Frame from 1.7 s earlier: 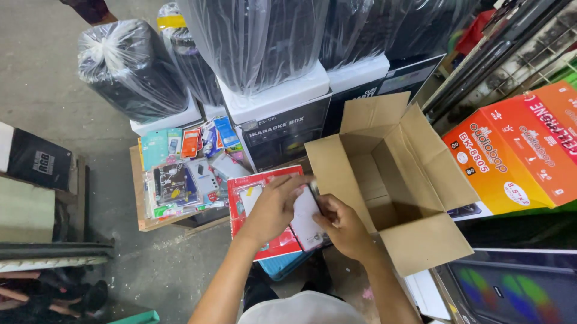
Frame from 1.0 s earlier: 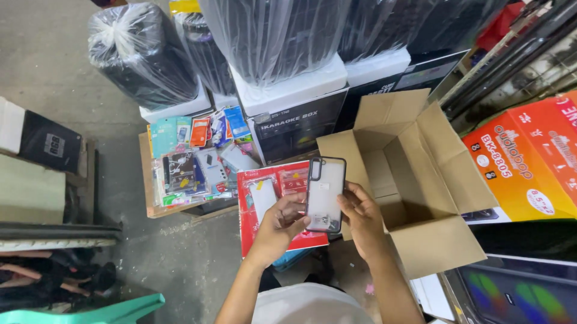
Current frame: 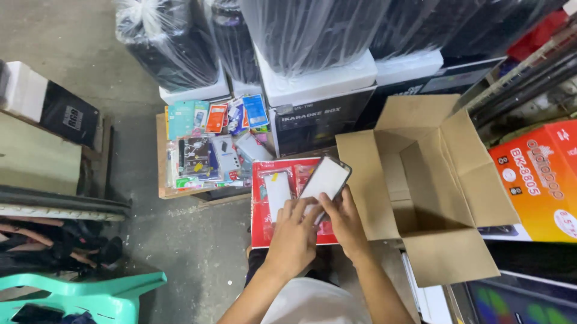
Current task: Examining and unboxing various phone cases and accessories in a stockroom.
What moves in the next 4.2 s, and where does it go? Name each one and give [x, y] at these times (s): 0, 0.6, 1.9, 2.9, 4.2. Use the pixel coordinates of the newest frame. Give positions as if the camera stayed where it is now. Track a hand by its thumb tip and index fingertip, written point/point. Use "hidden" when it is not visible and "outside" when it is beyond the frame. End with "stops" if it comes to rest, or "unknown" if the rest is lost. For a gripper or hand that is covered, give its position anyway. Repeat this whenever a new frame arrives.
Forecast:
left hand: [312, 231]/[322, 203] [302, 235]/[304, 218] [257, 204]/[261, 197] [213, 209]/[216, 209] [188, 170]/[184, 158]
right hand: [324, 195]/[328, 180] [325, 197]/[337, 182] [305, 178]/[317, 164] [202, 180]/[219, 168] [204, 164]/[202, 162]

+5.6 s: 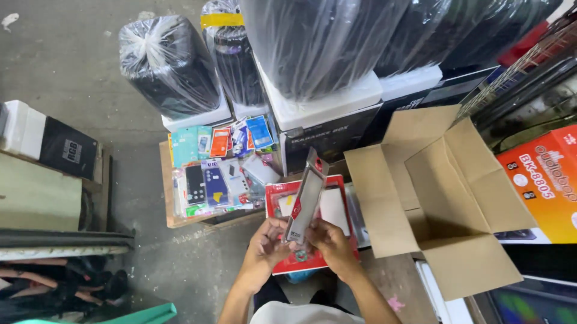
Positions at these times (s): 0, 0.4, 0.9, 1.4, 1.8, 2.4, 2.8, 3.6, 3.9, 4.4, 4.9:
brown phone case: [305, 203] [339, 219] [336, 209] [322, 200] [321, 198] [332, 201] [346, 203] [337, 203] [341, 204] [336, 213] [320, 214]
printed clear plastic sleeve: [307, 198] [341, 215] [338, 203] [324, 195] [323, 194] [334, 197] [350, 199] [343, 201] [347, 201] [342, 210] [329, 212]
left hand: [295, 246]/[289, 230] [318, 263]/[330, 238] [311, 238]/[317, 222] [296, 233]/[301, 225] [303, 234]/[297, 228] [301, 248]/[306, 241] [308, 236]/[310, 231] [306, 225]/[301, 216] [304, 224]/[309, 222] [306, 233]/[301, 231] [287, 228]/[283, 229]
right hand: [307, 232]/[306, 234] [362, 214]/[338, 212] [341, 215]/[337, 210] [324, 207]/[321, 199] [319, 208]/[319, 198] [336, 204]/[332, 197] [350, 210]/[351, 200] [344, 215]/[342, 204] [346, 218]/[347, 213] [337, 230]/[336, 228] [378, 213]/[371, 213]

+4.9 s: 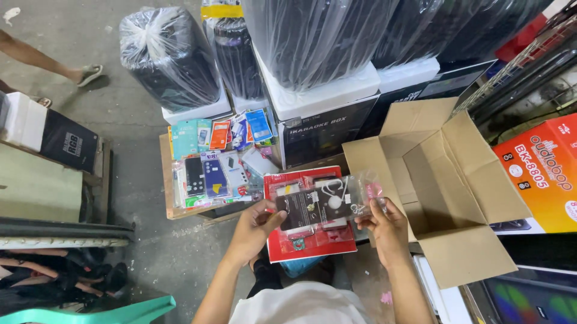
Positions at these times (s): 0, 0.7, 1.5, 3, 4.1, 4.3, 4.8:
brown phone case: [317, 203] [313, 218] [303, 220] [324, 185] [375, 200] [364, 200] [338, 202]
printed clear plastic sleeve: [326, 202] [312, 220] [294, 228] [309, 216] [327, 212] [329, 211] [316, 224]
left hand: [284, 216]/[280, 217] [306, 213]/[308, 193] [290, 234]/[295, 203] [313, 187]/[313, 191] [315, 219]/[323, 205] [315, 220]/[325, 208] [322, 207]/[324, 205]
right hand: [374, 203]/[368, 203] [328, 234]/[330, 206] [326, 206]/[329, 198] [334, 229]/[339, 215] [386, 214]/[400, 196] [377, 209]/[377, 199] [354, 212]/[341, 203]

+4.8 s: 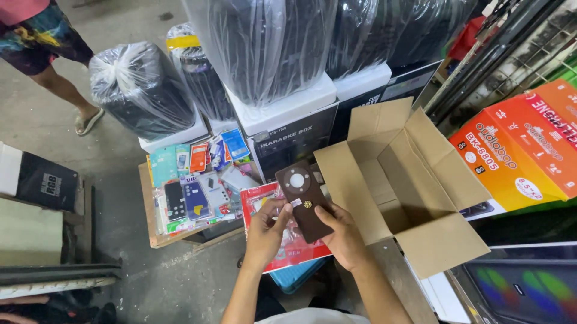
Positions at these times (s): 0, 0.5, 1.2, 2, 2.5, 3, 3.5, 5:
brown phone case: [305, 201] [304, 199] [333, 204] [334, 203] [325, 207] [294, 216] [273, 221] [266, 203]
printed clear plastic sleeve: [287, 225] [289, 223] [295, 208] [264, 224] [266, 217] [267, 217] [268, 220] [264, 199]
left hand: [291, 207]/[294, 206] [292, 213]/[294, 214] [294, 223]/[294, 211] [246, 231]/[240, 214] [252, 217]/[244, 209] [258, 214]/[252, 207] [257, 219]/[250, 205] [193, 232]/[194, 231]
right hand: [319, 208]/[308, 201] [317, 212]/[313, 204] [319, 214]/[311, 205] [335, 213]/[335, 197] [332, 214]/[335, 202] [302, 224]/[308, 212] [281, 233]/[286, 217] [206, 213]/[210, 208]

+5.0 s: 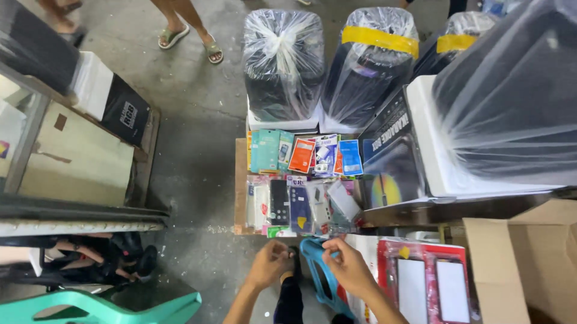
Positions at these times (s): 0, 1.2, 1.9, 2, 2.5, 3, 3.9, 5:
translucent white phone case: [319, 204] [319, 203] [359, 288] [378, 309] outside outside outside outside
clear plastic sleeve with yellow sticker: [319, 204] [319, 203] [357, 286] [376, 307] outside outside outside outside
left hand: [285, 253]/[285, 249] [262, 236]/[260, 233] [330, 285]/[307, 251] [346, 306]/[338, 272] outside outside/[418, 323] outside outside
right hand: [323, 255]/[324, 247] [319, 221]/[328, 211] [387, 277]/[364, 275] [402, 294]/[379, 300] [462, 322]/[452, 319] [469, 309]/[456, 305] [480, 306]/[462, 297] [526, 314]/[507, 296]

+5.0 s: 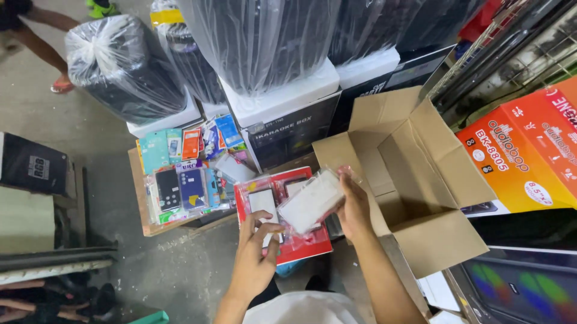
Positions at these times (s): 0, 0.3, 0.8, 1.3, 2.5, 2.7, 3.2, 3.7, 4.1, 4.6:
translucent white phone case: [311, 202] [294, 203] [291, 216] [306, 237] [297, 195] [285, 200] [278, 218] [288, 232] [296, 234] [329, 200]
clear plastic sleeve with yellow sticker: [313, 202] [291, 203] [291, 216] [306, 237] [300, 188] [287, 195] [281, 214] [288, 232] [294, 235] [281, 228]
left hand: [276, 240]/[282, 231] [266, 221]/[256, 214] [252, 218]/[258, 199] [264, 238]/[284, 214] [307, 239]/[271, 181] [290, 237]/[261, 191] [275, 256]/[260, 203] [269, 268]/[272, 210] [279, 273]/[278, 213] [277, 261]/[265, 208]
right hand: [345, 178]/[338, 173] [333, 194]/[326, 191] [326, 222]/[321, 213] [312, 235]/[304, 221] [303, 203]/[304, 190] [290, 205]/[291, 194] [309, 201]/[299, 194] [309, 222]/[309, 218] [315, 221]/[319, 220] [360, 188]/[358, 188]

